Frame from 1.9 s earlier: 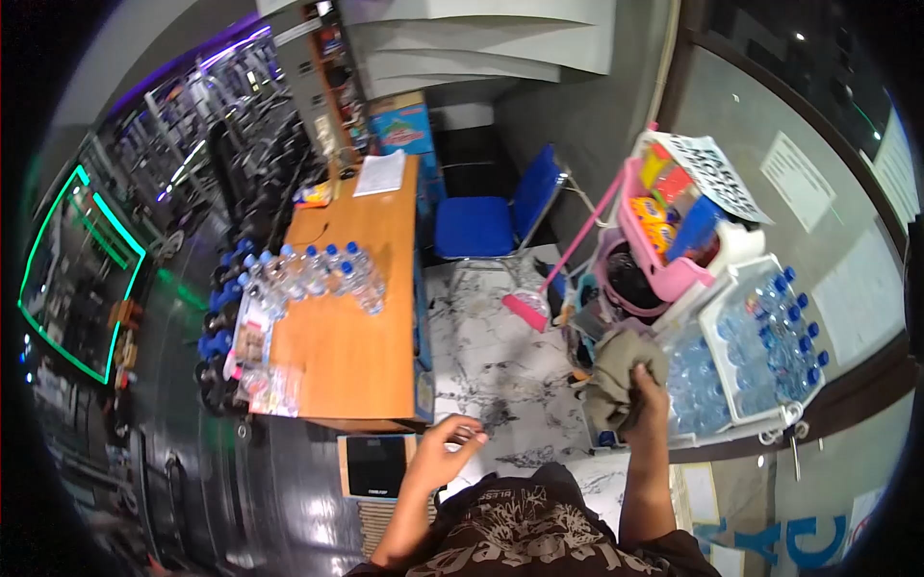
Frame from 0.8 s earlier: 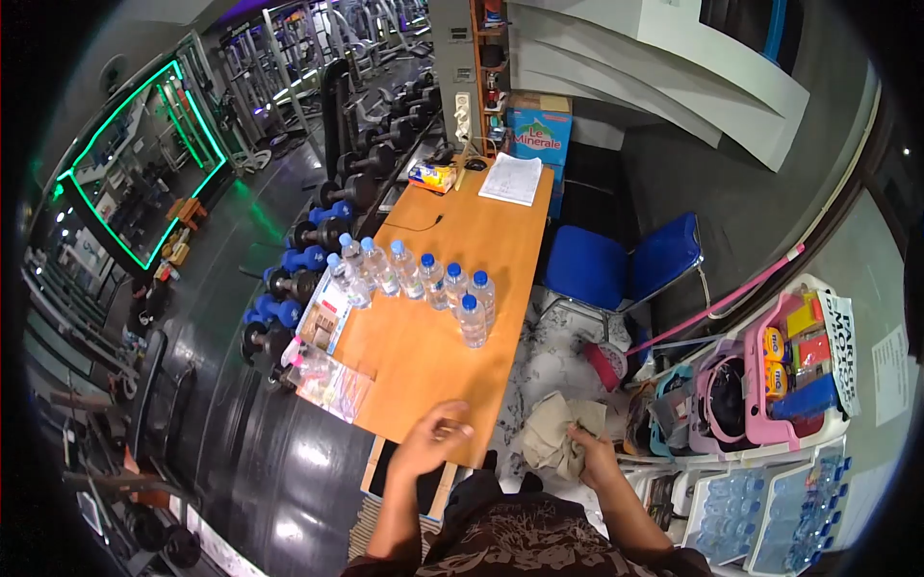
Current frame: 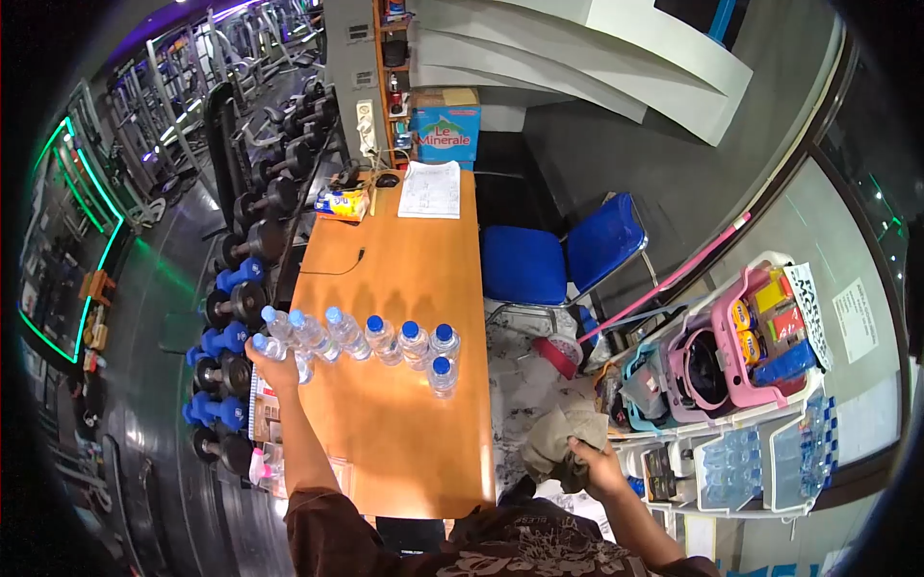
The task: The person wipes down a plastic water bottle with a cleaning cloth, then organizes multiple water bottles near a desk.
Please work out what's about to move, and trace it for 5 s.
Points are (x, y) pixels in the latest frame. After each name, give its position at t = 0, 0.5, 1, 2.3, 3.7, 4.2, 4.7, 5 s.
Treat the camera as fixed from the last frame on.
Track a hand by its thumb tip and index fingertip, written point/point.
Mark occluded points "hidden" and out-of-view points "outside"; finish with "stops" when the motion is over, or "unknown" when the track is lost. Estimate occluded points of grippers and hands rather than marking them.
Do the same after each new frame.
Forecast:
olive-beige cleaning cloth: (560, 440) (556, 442) (496, 460) (549, 473) (592, 471) (549, 481) (559, 477) (582, 463)
water bottle with light blue cap: (282, 356) (295, 395) (445, 474) (475, 442) (490, 440) (475, 425) (463, 423) (475, 429)
left hand: (291, 347)/(249, 339) (297, 386)/(261, 387) (432, 491)/(387, 439) (503, 488)/(479, 428) (523, 489)/(506, 423) (511, 483)/(488, 415) (518, 490)/(490, 420) (529, 499)/(509, 426)
right hand: (573, 439)/(570, 427) (563, 444)/(562, 434) (495, 466)/(477, 466) (555, 490)/(543, 474) (598, 500)/(593, 453) (546, 522)/(537, 499) (549, 501)/(548, 458) (574, 474)/(558, 453)

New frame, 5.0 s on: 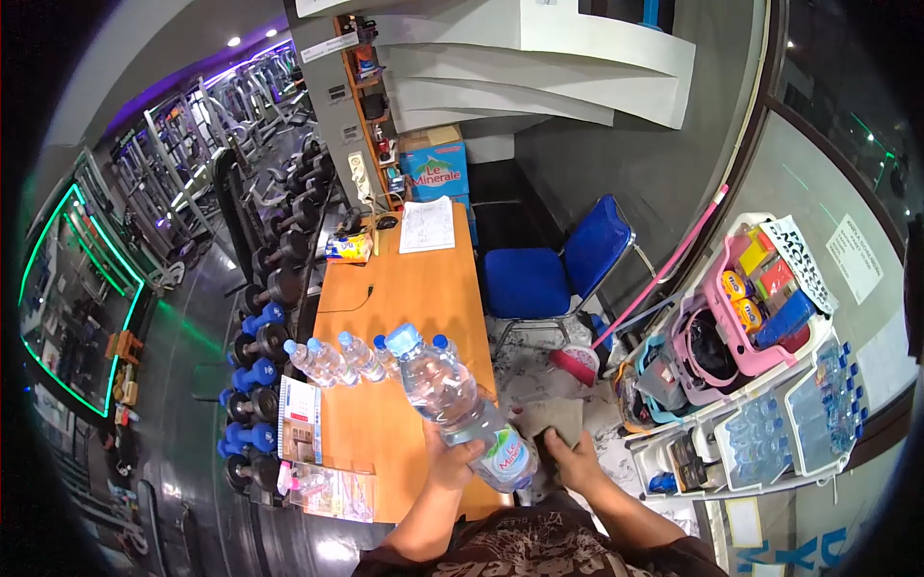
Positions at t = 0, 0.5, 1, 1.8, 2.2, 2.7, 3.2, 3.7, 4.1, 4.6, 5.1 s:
olive-beige cleaning cloth: (550, 427) (560, 433) (673, 448) (759, 471) (783, 468) (820, 466) (759, 528) (841, 461) (828, 466) (819, 462) (806, 462)
water bottle with light blue cap: (461, 411) (504, 427) (636, 436) (797, 481) (803, 465) (821, 471) (820, 471) (793, 493) (785, 501) (775, 505) (752, 497)
left hand: (480, 444)/(463, 385) (530, 429)/(486, 390) (676, 448)/(620, 406) (807, 487)/(793, 450) (815, 472)/(801, 439) (826, 487)/(821, 439) (830, 482)/(819, 432) (798, 506)/(793, 463) (787, 513)/(785, 468) (775, 490)/(777, 487) (748, 471)/(756, 491)
right hand: (542, 437)/(528, 420) (556, 437)/(539, 437) (642, 463)/(661, 429) (750, 480)/(749, 465) (786, 477)/(769, 457) (818, 490)/(804, 453) (789, 499)/(763, 473) (854, 454)/(849, 431) (824, 475)/(820, 458) (832, 480)/(817, 467) (803, 464)/(791, 464)

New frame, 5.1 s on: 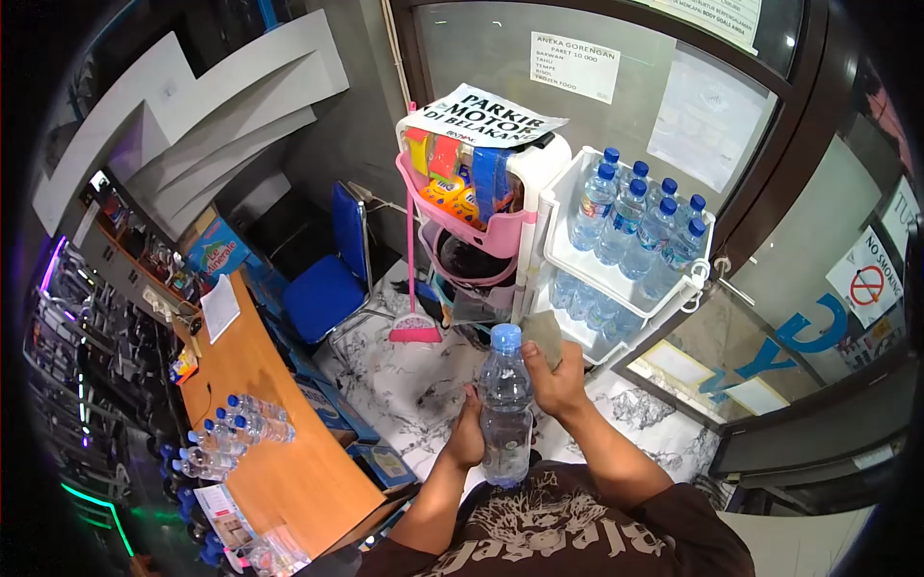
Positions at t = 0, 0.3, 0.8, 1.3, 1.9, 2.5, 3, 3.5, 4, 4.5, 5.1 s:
olive-beige cleaning cloth: (543, 338) (533, 333) (673, 253) (661, 259) (662, 256) (659, 252) (597, 324) (422, 463) (359, 451) (356, 440) (309, 408)
water bottle with light blue cap: (505, 405) (510, 401) (561, 345) (599, 325) hidden hidden hidden hidden hidden hidden hidden
water bottle with dark blue cap: (267, 428) (267, 428) (267, 428) (267, 428) (267, 428) (267, 428) (267, 428) (267, 428) (267, 428) (263, 424) (291, 448)
left hand: (461, 385)/(518, 392) (484, 390)/(514, 388) (584, 347)/(571, 335) (618, 331)/(598, 316) (616, 341)/(614, 325) (587, 355)/(574, 340) (485, 463)/(472, 445) (418, 506)/(410, 487) (344, 492)/(336, 480) (269, 424)/(246, 431) (255, 446)/(271, 433)
right hand: (524, 347)/(521, 350) (515, 348)/(522, 349) (675, 235)/(666, 237) (667, 236)/(654, 240) (666, 241)/(652, 245) (662, 249)/(653, 244) (611, 299)/(606, 291) (414, 428)/(410, 439) (344, 434)/(347, 433) (350, 425)/(358, 423) (305, 412)/(308, 398)

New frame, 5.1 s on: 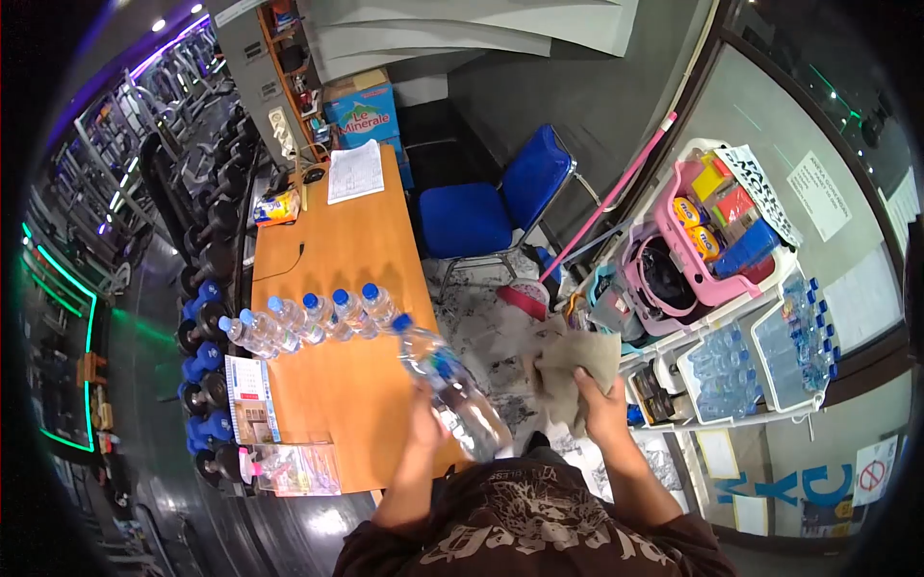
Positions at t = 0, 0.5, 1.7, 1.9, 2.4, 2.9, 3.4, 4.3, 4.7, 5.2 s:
olive-beige cleaning cloth: (572, 375) (486, 446) (545, 417) (584, 411) (528, 441) (601, 361) (583, 388) (827, 384) (835, 384) (838, 385)
water bottle with dark blue cap: (452, 389) (433, 378) (503, 376) (503, 394) (462, 372) (519, 397) (577, 362) (810, 335) (834, 344) (827, 368)
left hand: (421, 377)/(447, 367) (410, 384)/(437, 368) (535, 408)/(513, 358) (512, 401)/(514, 367) (431, 377)/(472, 346) (510, 402)/(523, 377) (564, 364)/(563, 337) (795, 357)/(792, 324) (818, 368)/(821, 335) (807, 390)/(813, 360)
right hand: (571, 379)/(570, 362) (514, 484)/(489, 464) (538, 433)/(544, 403) (574, 418)/(576, 386) (517, 465)/(512, 435) (581, 379)/(594, 339) (576, 397)/(552, 397) (830, 386)/(827, 373) (853, 386)/(847, 368) (855, 387)/(850, 368)

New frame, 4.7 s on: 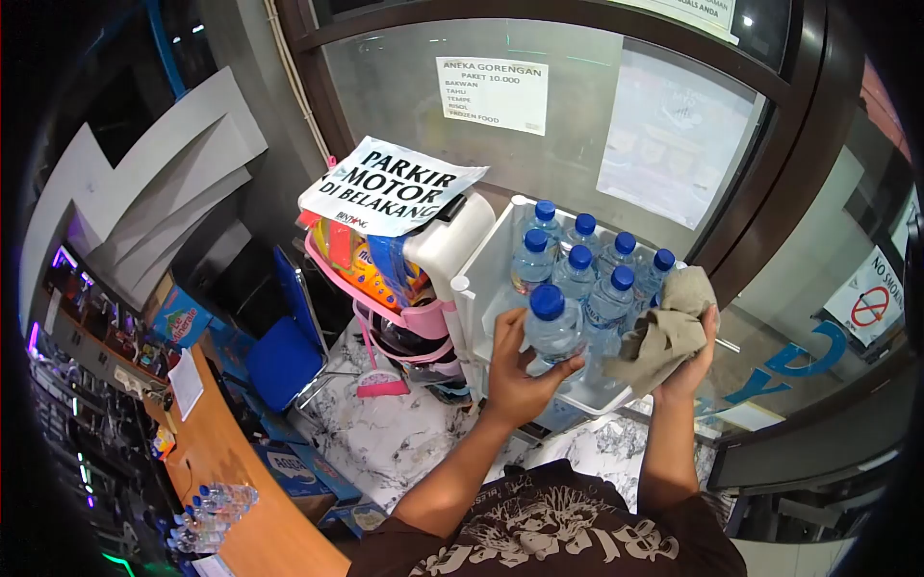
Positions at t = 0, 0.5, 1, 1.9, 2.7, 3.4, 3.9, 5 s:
olive-beige cleaning cloth: (666, 336) (669, 339) (695, 348) (683, 351) (402, 428) (251, 506) (244, 513) (240, 549)
water bottle with dark blue cap: (554, 329) (609, 345) (622, 347) (622, 354) (614, 355) stops
water bottle with light blue cap: (209, 521) (209, 521) (209, 521) (209, 521) (209, 521) (209, 521) (209, 521) (230, 537)
left hand: (580, 360)/(550, 309) (615, 375)/(601, 323) (615, 375)/(600, 331) (612, 385)/(605, 339) (381, 467)/(381, 447) (250, 540)/(245, 524) (229, 571)/(226, 566) (209, 540)/(194, 542)
right hand: (714, 310)/(680, 290) (719, 310)/(682, 292) (748, 331)/(715, 302) (740, 342)/(708, 306) (395, 437)/(405, 402) (255, 523)/(252, 508) (248, 530)/(246, 515) (246, 567)/(242, 553)

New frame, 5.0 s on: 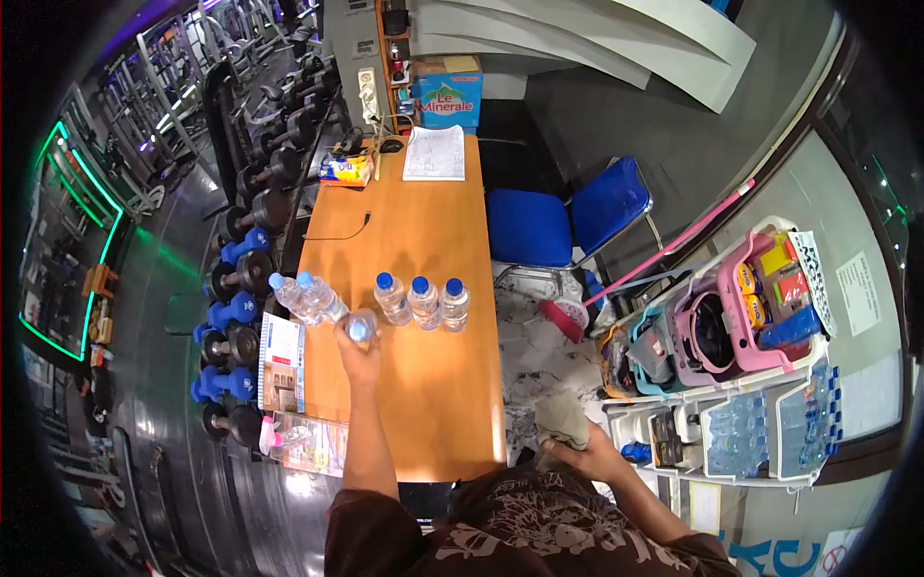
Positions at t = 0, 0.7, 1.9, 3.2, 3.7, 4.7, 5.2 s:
olive-beige cleaning cloth: (560, 423) (530, 425) (618, 464) (722, 516) (755, 472) (725, 479) (829, 477)
water bottle with light blue cap: (361, 330) (478, 443) (548, 485) (647, 492) (676, 502) (664, 467) (771, 427)
left hand: (376, 334)/(346, 319) (480, 438)/(468, 426) (571, 489)/(572, 463) (696, 524)/(692, 498) (716, 530)/(722, 502) (722, 492)/(721, 459) (798, 458)/(806, 430)
right hand: (548, 448)/(547, 426) (522, 448)/(520, 424) (616, 483)/(619, 463) (716, 526)/(723, 515) (748, 485)/(747, 468) (727, 491)/(716, 484) (830, 483)/(833, 470)

